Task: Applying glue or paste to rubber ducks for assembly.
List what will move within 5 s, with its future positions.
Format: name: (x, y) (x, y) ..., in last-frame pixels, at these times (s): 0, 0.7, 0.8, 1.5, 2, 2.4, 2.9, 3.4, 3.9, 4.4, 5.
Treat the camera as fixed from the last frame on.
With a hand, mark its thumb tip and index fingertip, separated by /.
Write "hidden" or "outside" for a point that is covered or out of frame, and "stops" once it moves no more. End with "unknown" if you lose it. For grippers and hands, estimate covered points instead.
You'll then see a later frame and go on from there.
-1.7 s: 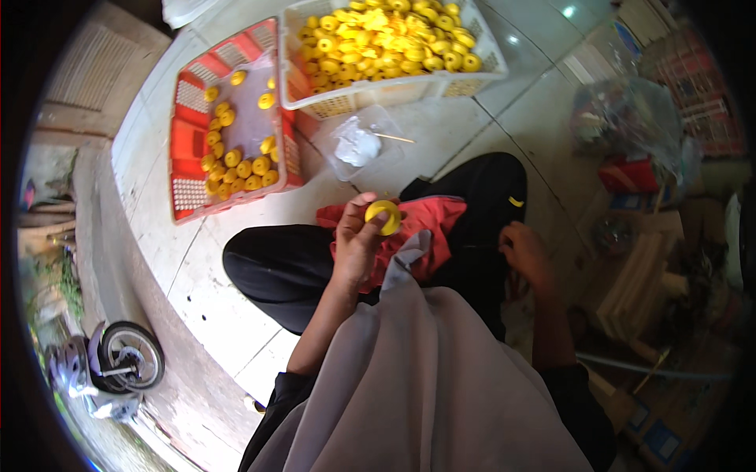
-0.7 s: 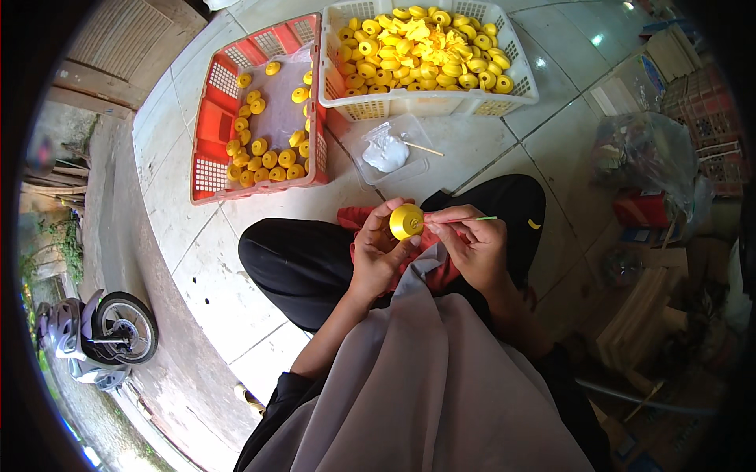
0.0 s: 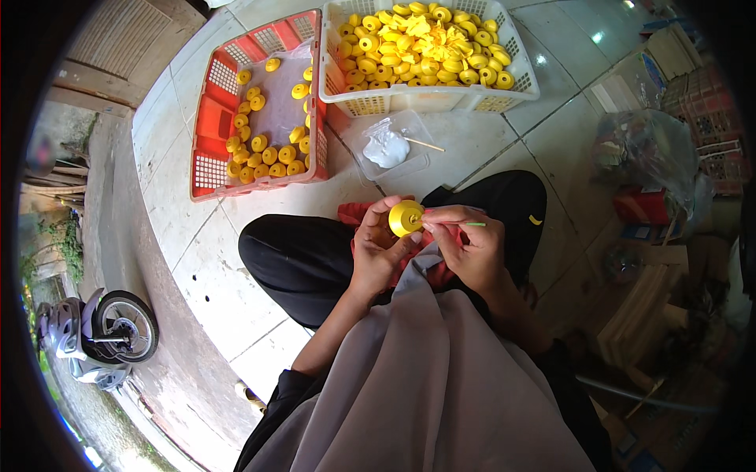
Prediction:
round yellow bead-shaped piece: (406, 217) (397, 195) (392, 187) (369, 182) stops
thin green-tipped stick: (455, 223) (430, 187) (425, 182) (396, 170) (397, 169) (392, 174) (396, 171) (391, 177) (390, 174) (399, 162) (403, 172)
left hand: (419, 236)/(402, 199) (389, 206)/(390, 173) (380, 196)/(386, 166) (360, 192)/(366, 161) (360, 195)/(366, 164) (359, 196)/(365, 165) (357, 199)/(364, 168) (358, 199)/(367, 169) (358, 200)/(367, 169) (360, 198)/(371, 166) (359, 196)/(366, 163)
right hand: (433, 220)/(436, 215) (413, 194)/(418, 190) (407, 188)/(411, 184) (381, 173)/(381, 170) (379, 175)/(378, 173) (376, 175)/(373, 174) (379, 177)/(377, 175) (375, 179)/(373, 178) (374, 179)/(372, 179) (379, 176)/(382, 172) (383, 179)/(384, 174)

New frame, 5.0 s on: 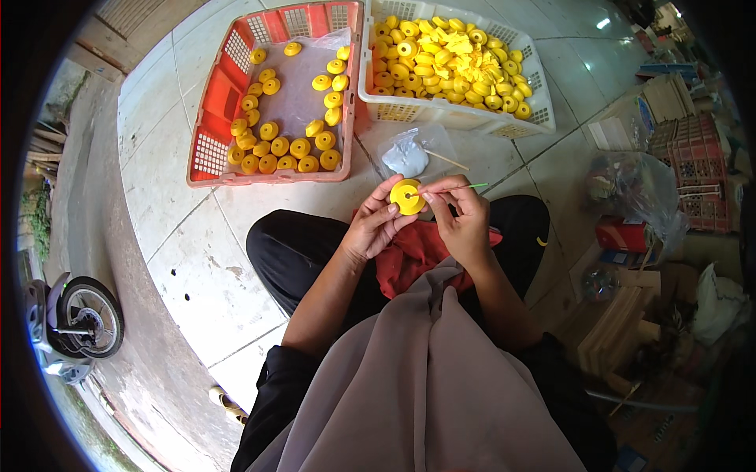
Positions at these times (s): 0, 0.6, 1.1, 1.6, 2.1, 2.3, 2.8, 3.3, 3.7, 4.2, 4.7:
thin green-tipped stick: (451, 190) (450, 194) (553, 208) (541, 222) (494, 198) (466, 184) (468, 185) (468, 180) (466, 174) (458, 170) (458, 177)
small yellow strip: (541, 242) (541, 242) (541, 242) (536, 244) (464, 212) (444, 204) (441, 202) (439, 195) (436, 193) (424, 190) hidden
left hand: (396, 206)/(403, 173) (393, 204)/(401, 176) (401, 202)/(405, 180) (397, 197)/(413, 189) (391, 183)/(415, 192) (386, 181)/(413, 192) (387, 182)/(414, 192) (386, 181)/(414, 188) (391, 185)/(413, 188) (402, 196)/(412, 181) (411, 204)/(415, 183)
right hand: (430, 193)/(432, 189) (430, 195)/(430, 191) (542, 204)/(545, 205) (536, 245)/(540, 243) (467, 213)/(465, 208) (446, 203)/(443, 197) (445, 201)/(440, 192) (443, 195)/(438, 186) (439, 196)/(435, 187) (428, 193)/(429, 185) (431, 192)/(429, 187)

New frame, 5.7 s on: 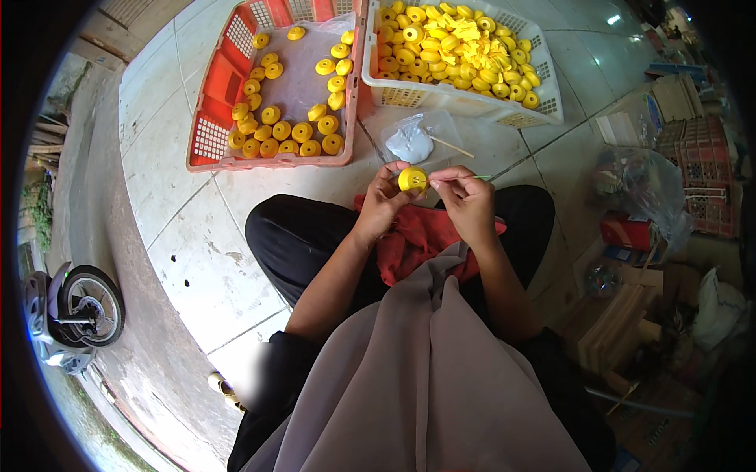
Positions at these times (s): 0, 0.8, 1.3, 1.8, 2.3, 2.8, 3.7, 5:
thin green-tipped stick: (463, 178) (449, 182) (451, 178) (452, 176) (454, 178) (452, 186) (453, 182) (448, 177)
left hand: (417, 189)/(408, 164) (421, 195)/(415, 164) (423, 197)/(411, 165) (421, 196)/(407, 166) (420, 196)/(405, 166) (419, 197)/(406, 165) (417, 196)/(404, 166) (425, 202)/(418, 168)

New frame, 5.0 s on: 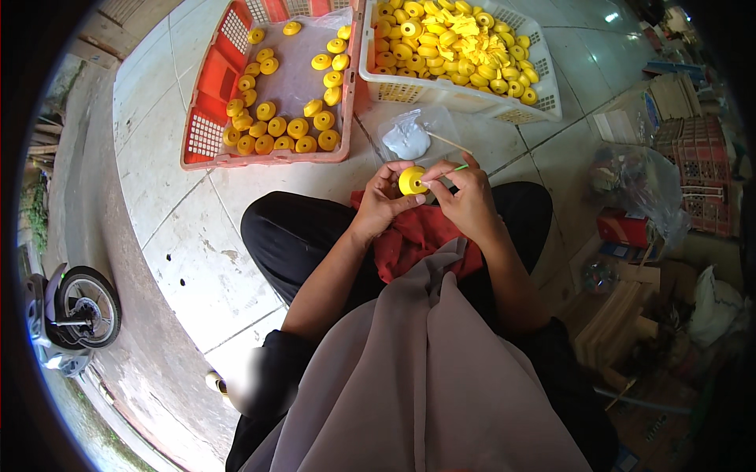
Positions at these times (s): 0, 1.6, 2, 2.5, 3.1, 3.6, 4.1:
round yellow bead-shaped piece: (412, 181) (414, 181) (416, 183) (417, 185) (414, 185) (415, 179) (397, 168)
thin green-tipped stick: (446, 173) (452, 178) (453, 178) (453, 174) (450, 173) (478, 169) (462, 183)
left hand: (423, 199)/(416, 164) (423, 198)/(417, 164) (424, 199)/(419, 165) (427, 203)/(419, 168) (425, 202)/(417, 168) (420, 198)/(421, 164) (382, 160)/(416, 164)
right hand: (430, 181)/(431, 181) (433, 179)/(435, 180) (436, 181)/(438, 181) (436, 182)/(438, 179) (436, 183)/(436, 179) (451, 173)/(452, 172) (431, 178)/(434, 176)

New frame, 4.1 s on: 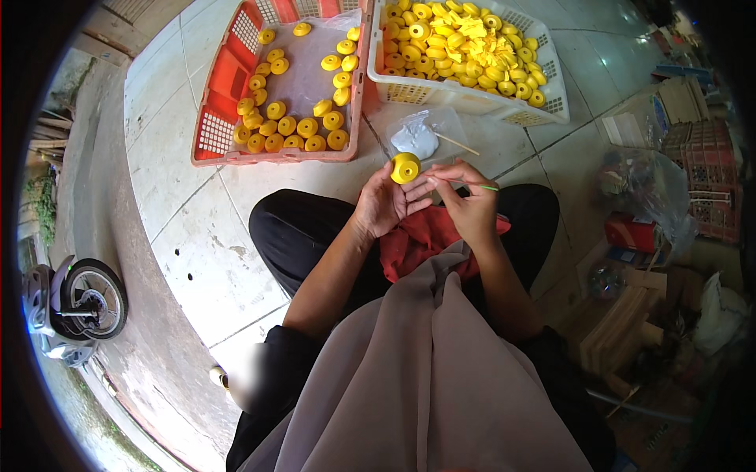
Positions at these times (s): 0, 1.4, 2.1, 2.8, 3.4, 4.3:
round yellow bead-shaped piece: (404, 168) hidden (303, 101) stops
thin green-tipped stick: (468, 183) hidden (409, 193) hidden hidden hidden
round yellow piece with dark gap: hidden hidden hidden (450, 125) (408, 211) (400, 213)
round yellow bead-shaped piece: hidden hidden hidden (481, 142) (442, 209) (449, 204)
left hand: (390, 160)/(423, 164) (346, 52)/(339, 53) (354, 76)/(351, 73) (443, 124)/(444, 111) (427, 211)/(421, 200) (402, 195)/(412, 196)
right hand: (438, 178)/(441, 175) (488, 190)/(483, 184) (437, 195)/(436, 193) (459, 158)/(473, 138) (435, 189)/(425, 186) (437, 189)/(427, 186)

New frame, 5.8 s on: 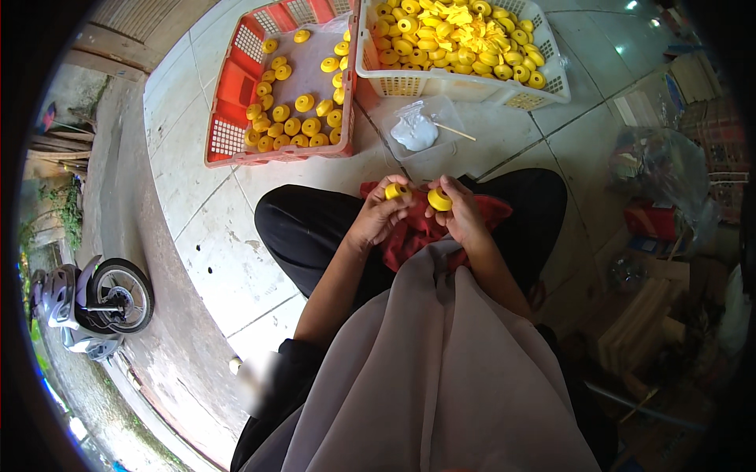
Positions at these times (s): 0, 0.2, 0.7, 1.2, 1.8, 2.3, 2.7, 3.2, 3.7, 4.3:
round yellow piece with dark gap: (396, 191) (393, 193) (408, 196) (387, 184) (376, 172) (393, 153) (392, 151) stops
round yellow bead-shaped piece: (439, 198) (437, 193) (438, 194) (419, 193) (428, 188) stops
wooden glue stick: (455, 131) (455, 131) (455, 131) (455, 131) (449, 125) (432, 110) (417, 113) (421, 115) (409, 121) (393, 125)
left hand: (396, 181)/(405, 180) (387, 174)/(405, 178) (405, 180)/(417, 176) (387, 169)/(398, 174) (375, 153)/(385, 158) (392, 156)/(391, 142) (390, 154)/(388, 143) (383, 149)/(389, 141) (382, 146)/(388, 133) (382, 146)/(389, 131)
right hand: (443, 181)/(434, 186) (444, 181)/(434, 185) (445, 181)/(436, 183) (428, 199)/(421, 184) (469, 138)/(477, 137) (444, 119)/(443, 116) (433, 119)/(431, 115) (452, 121)/(449, 119) (460, 129)/(454, 125) (445, 137)/(438, 132)

